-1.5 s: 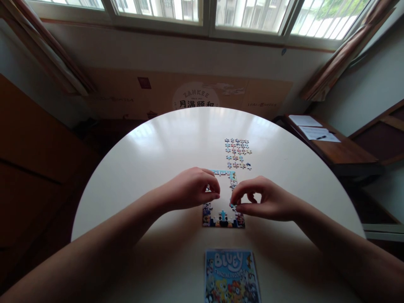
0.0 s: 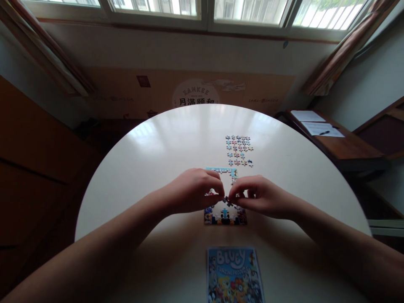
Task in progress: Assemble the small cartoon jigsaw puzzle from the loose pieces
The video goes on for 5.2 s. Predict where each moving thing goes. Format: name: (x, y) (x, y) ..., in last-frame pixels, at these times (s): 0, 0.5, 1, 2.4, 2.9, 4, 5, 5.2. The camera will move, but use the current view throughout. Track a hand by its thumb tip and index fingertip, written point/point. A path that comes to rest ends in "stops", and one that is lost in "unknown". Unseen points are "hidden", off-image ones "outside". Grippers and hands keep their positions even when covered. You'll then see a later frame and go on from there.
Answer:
left hand: (219, 197)/(222, 202) (217, 199)/(218, 206) (216, 202)/(215, 210) (219, 203)/(214, 204) (215, 184)/(204, 185) (225, 206)/(233, 174) (226, 196)/(228, 170) (217, 173)/(217, 158)
right hand: (235, 203)/(230, 204) (233, 209)/(230, 208) (231, 210)/(228, 212) (234, 207)/(229, 211) (238, 208)/(230, 207) (283, 141)/(274, 147) (255, 163)/(248, 158) (255, 165)/(248, 160)

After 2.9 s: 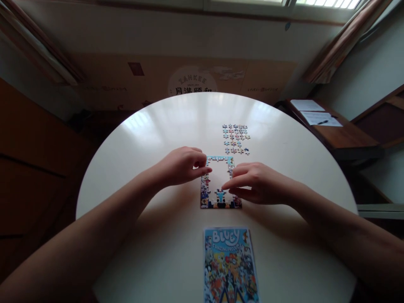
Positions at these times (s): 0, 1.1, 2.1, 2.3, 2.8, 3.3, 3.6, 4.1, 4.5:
navy and white jigsaw piece: (246, 151) (246, 151) (246, 151) (245, 148) (253, 157) (253, 159) (253, 162) (243, 164) (228, 171)
left hand: (209, 170)/(198, 172) (219, 191)/(227, 161) (220, 182)/(223, 158) (211, 160)/(212, 146) (209, 158)/(211, 147) (208, 160)/(211, 148) (209, 162)/(212, 150) (211, 164)/(214, 160) (221, 170)/(218, 176)
right hand: (231, 192)/(224, 192) (277, 126)/(268, 132) (250, 151)/(243, 146) (250, 153)/(243, 148) (254, 158)/(257, 160) (255, 160)/(254, 162) (255, 165)/(256, 167) (244, 169)/(241, 165) (227, 173)/(230, 171)

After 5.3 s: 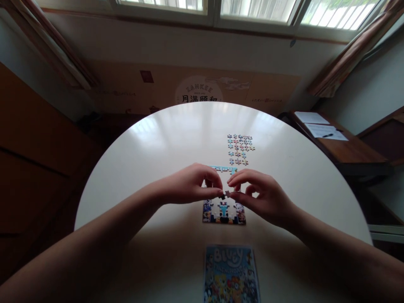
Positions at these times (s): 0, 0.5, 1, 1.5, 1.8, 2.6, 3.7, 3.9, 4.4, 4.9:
navy and white jigsaw piece: (224, 195) (216, 208) (212, 209) (215, 210) (214, 213) hidden (213, 211) stops
left hand: (223, 196)/(221, 199) (211, 197)/(205, 200) (206, 203)/(203, 203) (211, 209)/(204, 204) (212, 209)/(204, 204) (212, 210)/(205, 204) (210, 207)/(202, 202) (211, 192)/(201, 194) (209, 163)/(200, 169) (199, 152)/(196, 155)
right hand: (231, 199)/(230, 193) (225, 213)/(222, 214) (219, 218)/(218, 220) (224, 216)/(224, 216) (230, 215)/(229, 217) (223, 220)/(224, 222) (271, 145)/(266, 140) (266, 146)/(261, 141) (263, 147)/(258, 137) (265, 143)/(262, 133)

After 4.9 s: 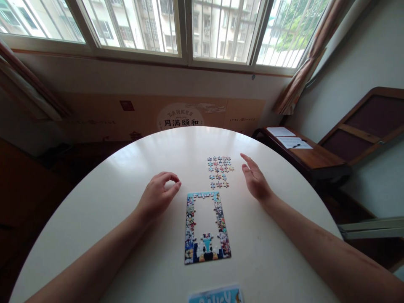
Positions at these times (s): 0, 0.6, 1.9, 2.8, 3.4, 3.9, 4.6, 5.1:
black and white jigsaw piece: (220, 163) (220, 163) (221, 164) (197, 177) (211, 219) (217, 241) (216, 246) (216, 247)
left hand: (180, 183)/(179, 185) (179, 182)/(178, 178) (180, 185)/(180, 179) (192, 197)/(195, 200) (208, 229)/(209, 234) (206, 236)/(199, 237) (201, 242)/(195, 242) (200, 242)/(195, 242)
right hand: (243, 165)/(240, 155) (232, 153)/(231, 154) (220, 165)/(221, 163) (198, 172)/(205, 175) (215, 223)/(213, 216) (224, 238)/(228, 247) (221, 249)/(228, 256) (224, 251)/(231, 260)

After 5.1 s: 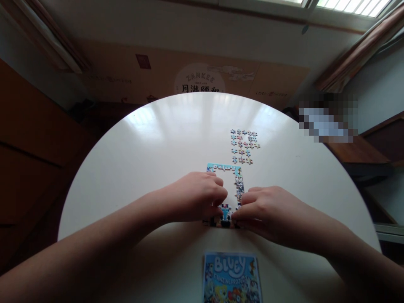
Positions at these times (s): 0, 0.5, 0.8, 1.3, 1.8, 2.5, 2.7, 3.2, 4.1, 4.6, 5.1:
light blue patterned jigsaw piece: (247, 152) (247, 152) (247, 152) (247, 152) (247, 152) (247, 152) (247, 152) (247, 152) (249, 151) (264, 161) (272, 162)
left hand: (216, 208)/(212, 208) (219, 196)/(205, 196) (218, 201)/(205, 198) (211, 194)/(197, 193) (206, 214)/(195, 210) (209, 211)/(193, 208) (210, 186)/(193, 189) (202, 153)/(188, 162) (202, 151)/(187, 161) (203, 152)/(188, 162) (204, 153)/(190, 163)
right hand: (241, 221)/(247, 231) (244, 210)/(247, 208) (242, 213)/(249, 212) (246, 213)/(260, 212) (246, 223)/(260, 221) (239, 209)/(262, 214) (252, 166)/(267, 183) (283, 140)/(281, 131) (254, 153)/(246, 150) (265, 158)/(264, 162) (275, 164)/(276, 164)

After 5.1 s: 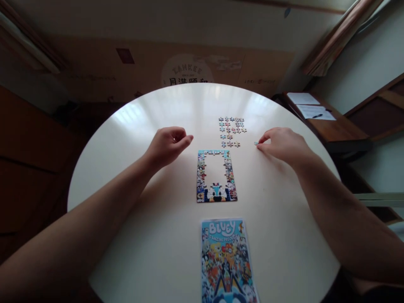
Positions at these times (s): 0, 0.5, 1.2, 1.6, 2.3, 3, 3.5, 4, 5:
light blue patterned jigsaw piece: (256, 144) (252, 144) (243, 141) (237, 137) (232, 137) (232, 137) (232, 137) (232, 137) hidden
pale blue jigsaw piece: (222, 130) (222, 130) (222, 130) (222, 130) (222, 130) (222, 130) (222, 130) (222, 130) (207, 143)
right hand: (259, 145)/(260, 146) (257, 146)/(255, 146) (245, 140)/(247, 143) (243, 138)/(237, 139) (237, 139)/(231, 132) (239, 136)/(232, 131) (250, 108)/(241, 108) (228, 121)/(222, 127) (208, 145)/(204, 142)

